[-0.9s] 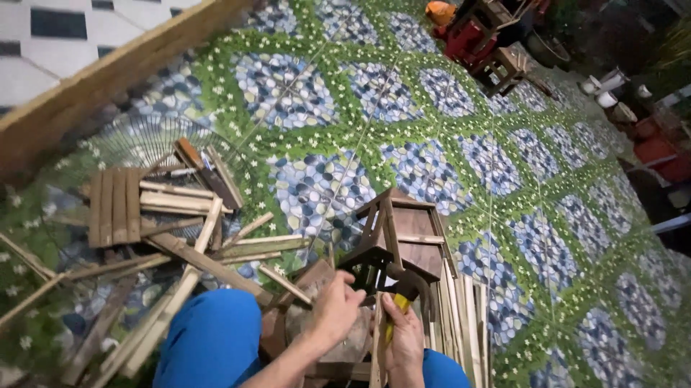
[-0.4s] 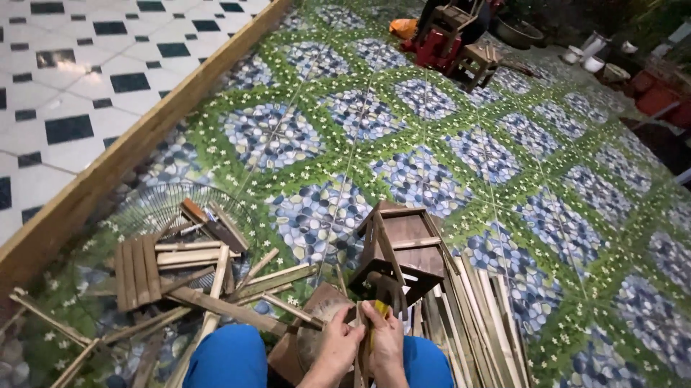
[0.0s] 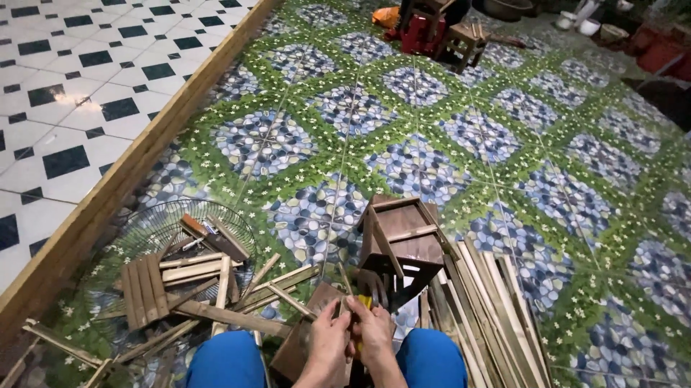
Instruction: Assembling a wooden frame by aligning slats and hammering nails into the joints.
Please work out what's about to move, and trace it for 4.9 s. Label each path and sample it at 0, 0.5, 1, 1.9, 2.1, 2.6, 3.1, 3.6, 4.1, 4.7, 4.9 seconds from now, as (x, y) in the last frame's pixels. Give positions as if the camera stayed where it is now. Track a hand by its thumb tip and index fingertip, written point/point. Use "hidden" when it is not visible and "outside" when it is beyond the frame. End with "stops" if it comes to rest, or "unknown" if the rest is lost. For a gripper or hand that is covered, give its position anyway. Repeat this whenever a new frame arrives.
claw hammer with yellow and black handle: (364, 303) (369, 301) (379, 299) (360, 280) (343, 288) (341, 288) (354, 295) (394, 307) (408, 335) (402, 367) (402, 367)
flat brown wooden slat: (347, 350) (308, 349) (289, 339) (317, 313) (293, 331) (293, 333) (294, 343) (295, 382) (291, 374) (286, 358) (288, 359)
short bamboo piece: hidden hidden hidden hidden hidden hidden hidden hidden hidden (360, 288) (374, 302)
left hand: (346, 314)/(337, 297) (325, 306)/(327, 299) (311, 299)/(303, 296) (328, 294)/(336, 299) (328, 292)/(331, 289) (327, 299)/(332, 290) (326, 297)/(325, 288) (317, 308)/(319, 297) (305, 312)/(304, 297) (295, 305)/(298, 298) (301, 304)/(301, 301)
right hand: (349, 298)/(355, 310) (334, 303)/(337, 298) (335, 300)/(334, 296) (353, 283)/(353, 278) (349, 289)/(348, 282) (344, 289)/(348, 306) (354, 297)/(346, 299) (388, 307)/(391, 315) (402, 339)/(412, 345) (349, 288)/(350, 294) (379, 293)/(367, 293)

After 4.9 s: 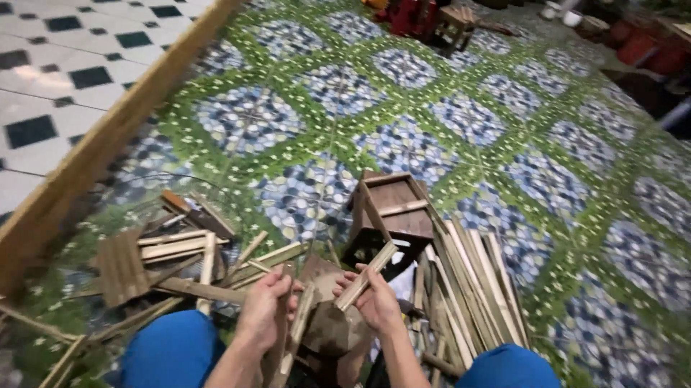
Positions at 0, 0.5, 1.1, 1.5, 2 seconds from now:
flat brown wooden slat: (278, 332) (290, 341) (254, 342) (253, 340) (252, 352)
partly assembled slat frame: (298, 329) (298, 329) (291, 337) (325, 327) (336, 332)
short bamboo piece: (366, 276) (427, 339) stops
left hand: (291, 277)/(291, 274) (301, 278)/(304, 278) (281, 277)/(268, 289) (268, 268)/(266, 285) (275, 267)/(281, 280)
right hand: (370, 268)/(358, 268) (369, 317)/(371, 317) (302, 313)/(309, 311) (336, 306)/(337, 313) (349, 310)/(343, 301)

